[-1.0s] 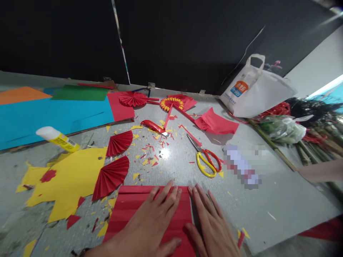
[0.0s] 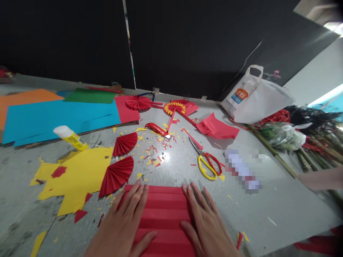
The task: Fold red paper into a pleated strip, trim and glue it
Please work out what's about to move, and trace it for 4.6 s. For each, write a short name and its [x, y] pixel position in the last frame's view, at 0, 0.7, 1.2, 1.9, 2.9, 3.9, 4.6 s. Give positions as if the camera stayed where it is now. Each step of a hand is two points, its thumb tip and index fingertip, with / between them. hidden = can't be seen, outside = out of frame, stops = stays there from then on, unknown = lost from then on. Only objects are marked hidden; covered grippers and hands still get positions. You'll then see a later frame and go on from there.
creased red paper sheet: [163, 220] [174, 217] [172, 220] [172, 220] [175, 225] stops
left hand: [157, 228]/[153, 189] [160, 221]/[154, 189] [154, 205]/[154, 190] [143, 186]/[153, 190] [145, 198]/[145, 208] [143, 197]/[145, 207] [146, 195]/[148, 202]
right hand: [187, 215]/[186, 188] [199, 201]/[198, 177] [186, 191]/[178, 192] [179, 186]/[177, 189] [181, 190]/[177, 197] [170, 210]/[157, 204] [173, 212]/[155, 207]

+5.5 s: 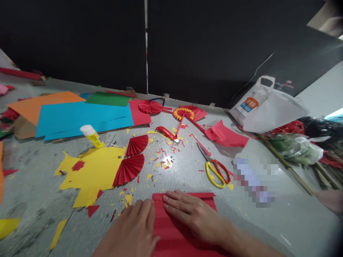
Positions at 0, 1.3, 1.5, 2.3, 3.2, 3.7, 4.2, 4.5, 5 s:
left hand: [152, 235]/[157, 212] [169, 254]/[158, 214] [174, 255]/[158, 221] outside/[156, 224] outside/[160, 207] [167, 254]/[158, 219] [156, 197]/[163, 202] [157, 194]/[162, 197] [157, 198]/[158, 201]
right hand: [180, 219]/[162, 208] [178, 219]/[163, 209] [178, 220]/[164, 210] [182, 228]/[171, 202] [217, 221]/[207, 198] [229, 206]/[221, 200] [196, 195]/[192, 197] [196, 201]/[194, 205] [196, 199]/[191, 206]

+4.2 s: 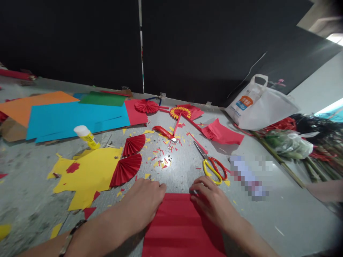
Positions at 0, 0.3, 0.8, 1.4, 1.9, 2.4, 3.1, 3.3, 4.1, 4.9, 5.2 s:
left hand: [153, 197]/[161, 201] [155, 194]/[160, 196] [155, 197]/[155, 200] [151, 199]/[155, 206] [146, 196]/[147, 196] [146, 195]/[148, 194] [149, 195]/[146, 207] [139, 212]/[152, 208] [140, 209]/[153, 212] [141, 207]/[150, 212] [142, 206]/[152, 211]
right hand: [193, 193]/[189, 195] [194, 199]/[191, 202] [194, 196]/[189, 203] [174, 205]/[173, 209] [164, 209]/[160, 205] [166, 208]/[159, 203] [164, 208]/[158, 204] [165, 208]/[158, 204] [166, 210]/[156, 201] [174, 215]/[164, 203] [187, 214]/[175, 203]

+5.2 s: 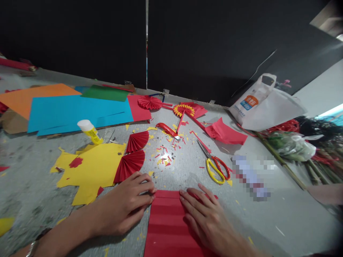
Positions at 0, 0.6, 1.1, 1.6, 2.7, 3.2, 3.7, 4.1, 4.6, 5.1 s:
left hand: [146, 202]/[155, 208] [145, 200]/[154, 208] [146, 199]/[156, 207] [149, 201]/[152, 207] [147, 202]/[147, 211] [142, 203]/[142, 214] [138, 205]/[143, 214] [139, 212]/[151, 216] [139, 209]/[150, 215] [140, 213]/[141, 219]
right hand: [190, 211]/[178, 201] [211, 212]/[198, 199] [222, 212]/[211, 199] [189, 197]/[183, 196] [182, 202]/[177, 204] [173, 214]/[161, 206] [173, 212]/[161, 207] [173, 212]/[162, 205] [173, 212]/[161, 206] [156, 217]/[152, 204]

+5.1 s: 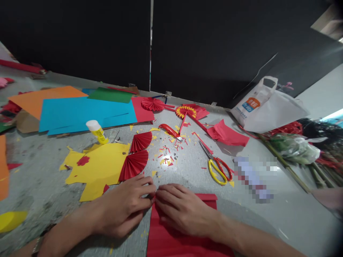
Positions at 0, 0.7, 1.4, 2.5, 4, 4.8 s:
left hand: [143, 210]/[144, 217] [144, 204]/[149, 214] [145, 204]/[146, 214] [154, 206]/[157, 218] [140, 216]/[145, 227] [139, 212]/[142, 224]
right hand: [159, 215]/[155, 203] [196, 216]/[185, 202] [222, 209]/[212, 197] [183, 201]/[181, 212] [170, 234]/[159, 212] [188, 231]/[178, 208]

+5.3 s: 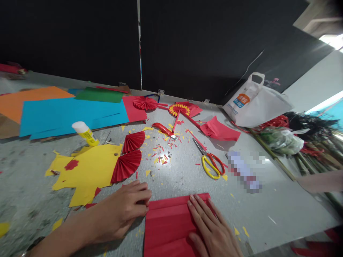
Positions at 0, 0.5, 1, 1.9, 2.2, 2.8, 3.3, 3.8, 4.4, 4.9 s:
creased red paper sheet: [181, 226] [180, 227] [182, 227] [184, 227] [186, 228] stops
left hand: [134, 211]/[139, 222] [136, 208]/[138, 222] [138, 213]/[138, 223] [146, 211]/[146, 222] [149, 215]/[145, 223] [150, 211]/[145, 222] [152, 213]/[150, 221] [149, 217]/[147, 225] [151, 241]/[152, 226] [148, 233]/[150, 231]
right hand: [193, 226]/[189, 202] [206, 219]/[204, 195] [183, 204]/[177, 203] [184, 203]/[179, 209] [181, 208]/[178, 214] [169, 225]/[162, 220] [160, 243]/[160, 222] [159, 245]/[160, 221] [159, 241]/[152, 218] [181, 247]/[190, 202]

